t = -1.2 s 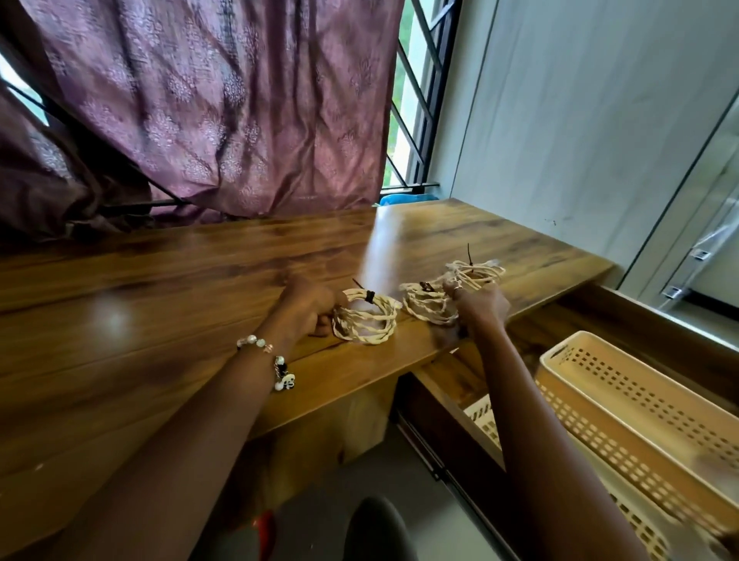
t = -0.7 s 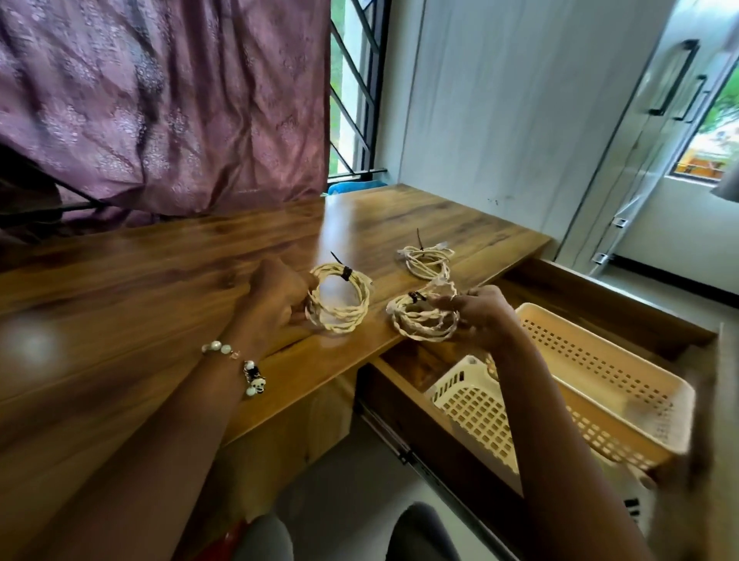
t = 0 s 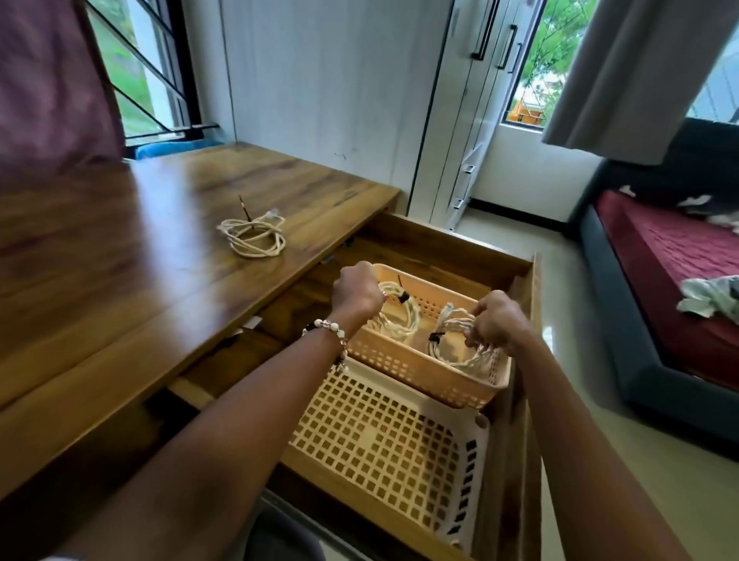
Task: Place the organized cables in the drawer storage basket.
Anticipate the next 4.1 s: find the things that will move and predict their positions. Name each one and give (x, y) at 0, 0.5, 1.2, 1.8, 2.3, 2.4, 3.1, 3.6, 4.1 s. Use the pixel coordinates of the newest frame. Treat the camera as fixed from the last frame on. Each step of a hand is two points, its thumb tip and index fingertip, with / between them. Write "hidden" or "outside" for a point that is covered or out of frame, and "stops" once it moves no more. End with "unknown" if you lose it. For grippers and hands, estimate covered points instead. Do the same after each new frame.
coiled white cable with black strap: (394, 311) (387, 331) hidden hidden (396, 339) (396, 339) (396, 339) (396, 339) hidden
coiled white cable with thin tie: (254, 236) (254, 236) (254, 236) (316, 301) (358, 429) (361, 434) (355, 434) (355, 434) hidden
wooden drawer: (387, 370) (387, 370) (387, 370) (387, 370) (387, 370) (387, 370) (379, 388) (338, 355) (298, 320)
left hand: (388, 293)/(376, 292) (383, 298)/(379, 291) (225, 208)/(228, 223) (302, 292)/(290, 289) (323, 406)/(322, 385) (326, 404)/(322, 389) (382, 354)/(381, 342) (264, 313)/(249, 295) (238, 374)/(207, 302)
right hand: (466, 333)/(466, 322) (463, 319)/(467, 312) (270, 213)/(274, 234) (342, 284)/(338, 282) (384, 417)/(386, 416) (385, 415)/(390, 416) (508, 370)/(506, 373) (413, 325)/(415, 324) (282, 284)/(299, 295)

